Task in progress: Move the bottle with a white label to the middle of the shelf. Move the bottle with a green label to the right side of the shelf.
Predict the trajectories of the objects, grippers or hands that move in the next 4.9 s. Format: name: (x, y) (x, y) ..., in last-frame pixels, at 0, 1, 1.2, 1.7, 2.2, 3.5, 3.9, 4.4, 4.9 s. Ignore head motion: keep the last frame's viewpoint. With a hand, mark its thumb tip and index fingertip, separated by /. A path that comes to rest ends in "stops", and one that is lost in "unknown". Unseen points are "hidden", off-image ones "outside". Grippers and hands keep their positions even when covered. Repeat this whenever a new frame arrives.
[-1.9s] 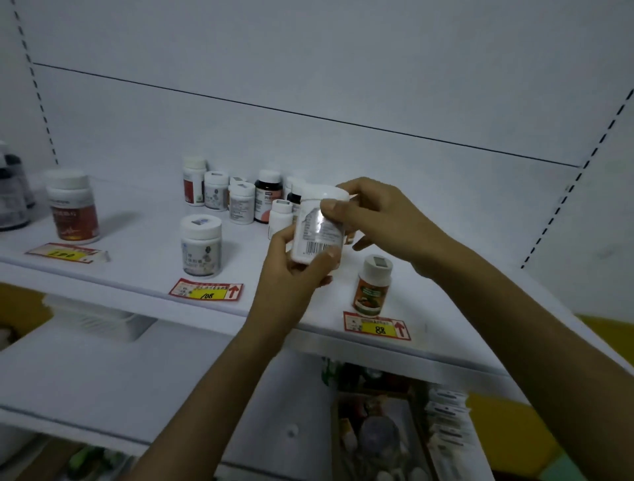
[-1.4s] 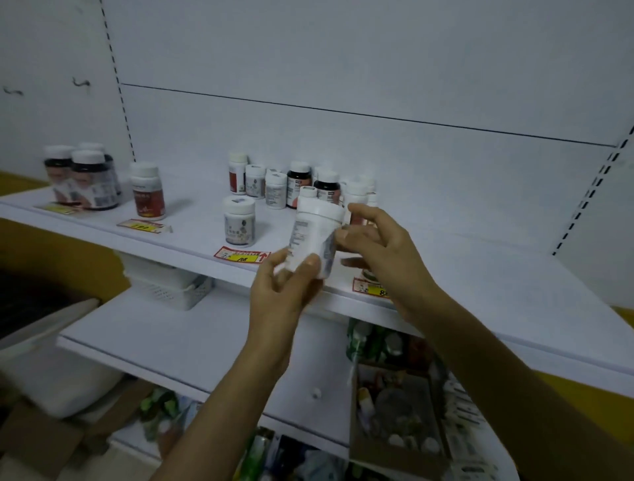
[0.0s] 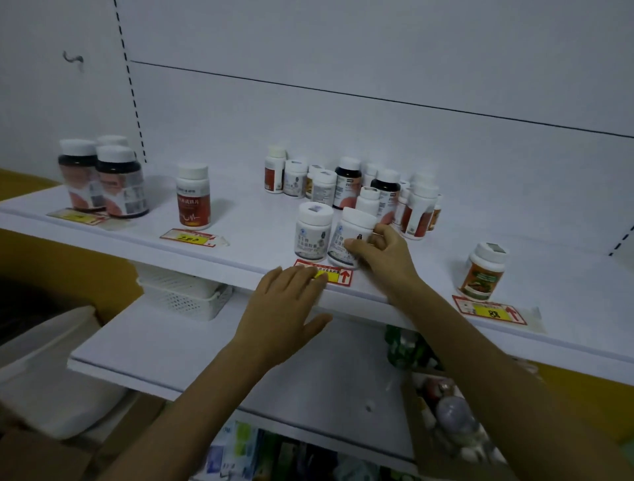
small bottle with green and orange label: (368, 202) (368, 202) (368, 202) (368, 202) (368, 202) (448, 143) (464, 120) (542, 137) (531, 259)
left hand: (330, 313)/(319, 278) (324, 247)/(303, 207) (319, 249)/(303, 217) (320, 245)/(306, 213) (295, 174)/(303, 178) (438, 155)/(441, 123) (475, 138)/(455, 99) (534, 171)/(539, 111) (515, 282)/(465, 243)
right hand: (345, 242)/(359, 227) (337, 255)/(357, 226) (330, 266)/(353, 227) (333, 257)/(358, 224) (372, 185)/(377, 175) (459, 113)/(436, 97) (492, 98)/(483, 79) (554, 121)/(562, 94) (535, 269)/(545, 228)

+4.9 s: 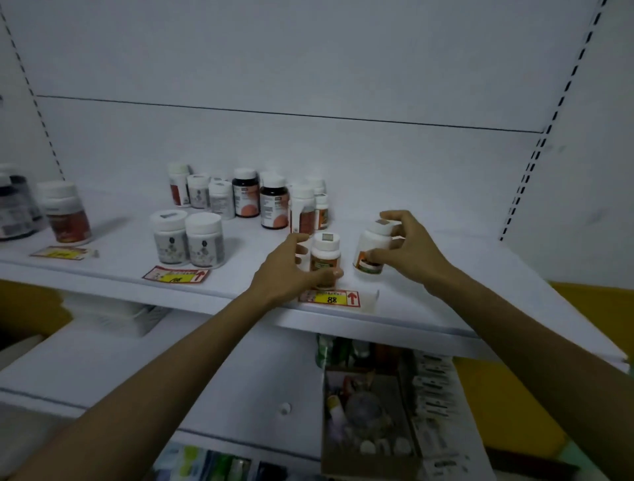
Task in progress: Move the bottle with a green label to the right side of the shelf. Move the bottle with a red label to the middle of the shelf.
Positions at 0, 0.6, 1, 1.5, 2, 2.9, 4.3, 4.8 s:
small bottle with green and orange label: (374, 246) (357, 260) (356, 262) stops
red label bottle with white cap: (302, 210) (302, 210) (302, 210) (302, 210) (302, 210) (197, 193) (69, 207) (110, 217)
left hand: (338, 267)/(311, 236) (338, 279)/(319, 256) (336, 277)/(316, 254) (304, 219)/(304, 218) (295, 215)/(291, 208) (207, 211)/(181, 192) (18, 239)/(6, 205) (75, 234)/(65, 204)
right hand: (364, 254)/(379, 216) (350, 282)/(358, 251) (347, 282)/(360, 253) (356, 196)/(355, 197) (288, 193)/(298, 180) (208, 153)/(206, 141) (32, 217)/(63, 200) (81, 238)/(112, 213)

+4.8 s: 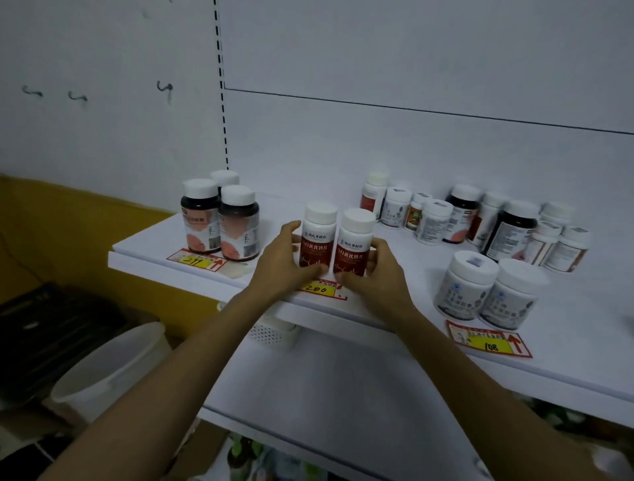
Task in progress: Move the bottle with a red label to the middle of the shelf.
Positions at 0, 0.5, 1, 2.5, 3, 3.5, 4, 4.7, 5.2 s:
red label bottle with cream cap: (372, 195) (372, 195) (372, 195) (367, 192) (353, 127) (349, 118) (330, 85) (335, 182) (332, 205)
left hand: (329, 266)/(304, 224) (324, 266)/(310, 238) (322, 268)/(311, 236) (353, 156)/(348, 131) (364, 146)/(341, 115) (343, 122)/(345, 120) (311, 78)/(355, 99) (337, 177)/(321, 151) (326, 205)/(323, 164)
right hand: (337, 271)/(358, 240) (334, 274)/(355, 245) (329, 279)/(353, 242) (357, 166)/(367, 161) (347, 86)/(361, 96) (336, 62)/(360, 85) (330, 38)/(326, 49) (330, 158)/(330, 157) (325, 198)/(324, 196)

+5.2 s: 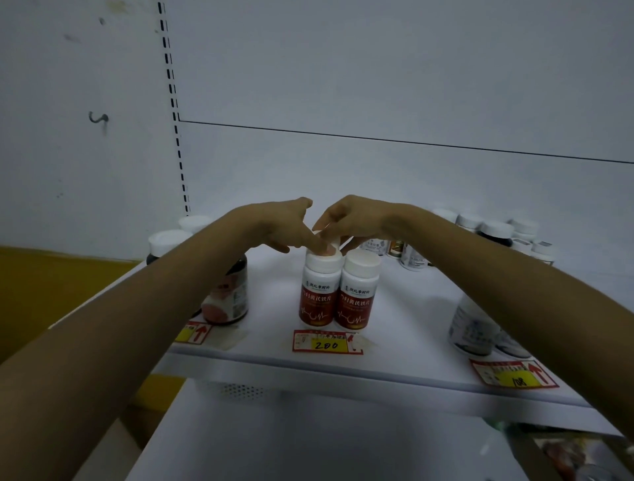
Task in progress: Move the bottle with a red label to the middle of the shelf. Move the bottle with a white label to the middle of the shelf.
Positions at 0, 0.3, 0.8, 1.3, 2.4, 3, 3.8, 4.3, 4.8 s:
white bottle with white label, sticker on cap: (414, 257) (414, 257) (414, 257) (414, 257) (422, 250) (460, 222) (466, 220) (464, 230) (464, 279)
left hand: (324, 248)/(310, 202) (324, 246)/(313, 208) (334, 228)/(315, 212) (419, 224)/(404, 189) (437, 240)/(421, 227) (478, 229)/(453, 224) (476, 235)/(449, 209) (470, 247)/(443, 220) (518, 326)/(461, 276)
right hand: (319, 239)/(314, 236) (319, 233)/(311, 232) (328, 224)/(319, 222) (421, 209)/(423, 198) (419, 237)/(418, 225) (475, 204)/(462, 197) (481, 195)/(466, 194) (475, 204)/(464, 205) (455, 267)/(447, 266)

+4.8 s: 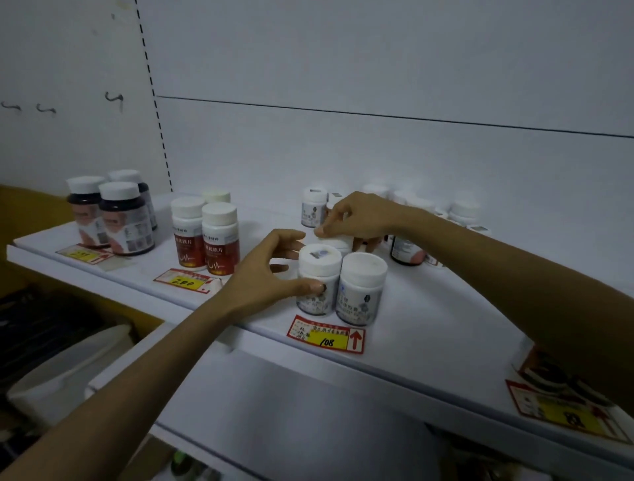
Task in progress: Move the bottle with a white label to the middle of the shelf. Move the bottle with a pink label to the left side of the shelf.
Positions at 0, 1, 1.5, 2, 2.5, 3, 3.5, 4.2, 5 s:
dark bottle with pink label: (375, 200) (375, 200) (366, 213) (352, 189) (309, 144) (198, 257) (108, 245) outside (71, 128)
left hand: (321, 283)/(308, 235) (353, 190)/(347, 182) (348, 189)/(343, 183) (336, 188)/(334, 182) (329, 163)/(311, 137) (238, 284)/(240, 237) (180, 278)/(204, 225) outside (89, 134)/(113, 134)
right hand: (315, 229)/(326, 231) (369, 181)/(374, 181) (360, 188)/(372, 174) (349, 164)/(360, 154) (342, 100)/(356, 102) (219, 333)/(251, 279) (144, 325)/(181, 266) outside (109, 108)/(142, 108)

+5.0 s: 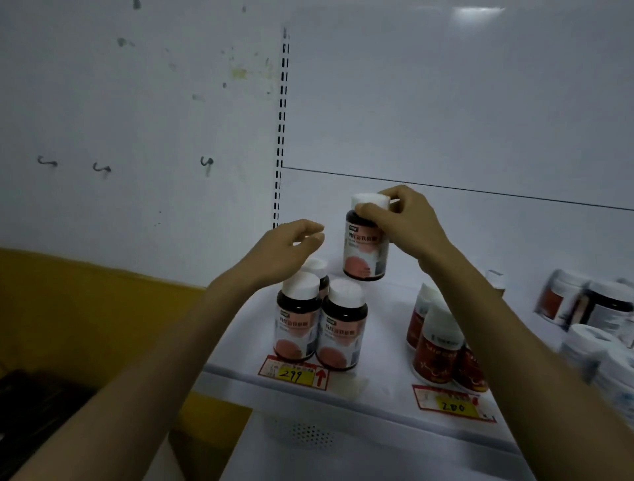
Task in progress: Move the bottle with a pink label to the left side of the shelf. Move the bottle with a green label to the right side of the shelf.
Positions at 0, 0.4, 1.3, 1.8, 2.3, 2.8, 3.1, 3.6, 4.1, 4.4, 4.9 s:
dark bottle with pink label: (367, 237) (348, 273) hidden hidden (373, 293) (373, 293) (373, 293) (373, 293) (373, 293) hidden hidden
small bottle with green and orange label: (494, 283) (494, 283) (494, 283) (494, 283) (494, 283) (519, 283) (580, 241) outside outside outside outside
left hand: (322, 231)/(326, 225) (349, 283)/(336, 283) (362, 266)/(354, 237) (498, 261)/(472, 228) (556, 280)/(525, 256) (558, 267)/(528, 229) (600, 250)/(542, 228) outside outside outside outside
right hand: (358, 204)/(374, 200) (344, 265)/(350, 260) (361, 233)/(369, 232) (473, 227)/(478, 227) (491, 280)/(486, 266) (516, 269)/(509, 258) (582, 217)/(570, 214) outside outside outside outside

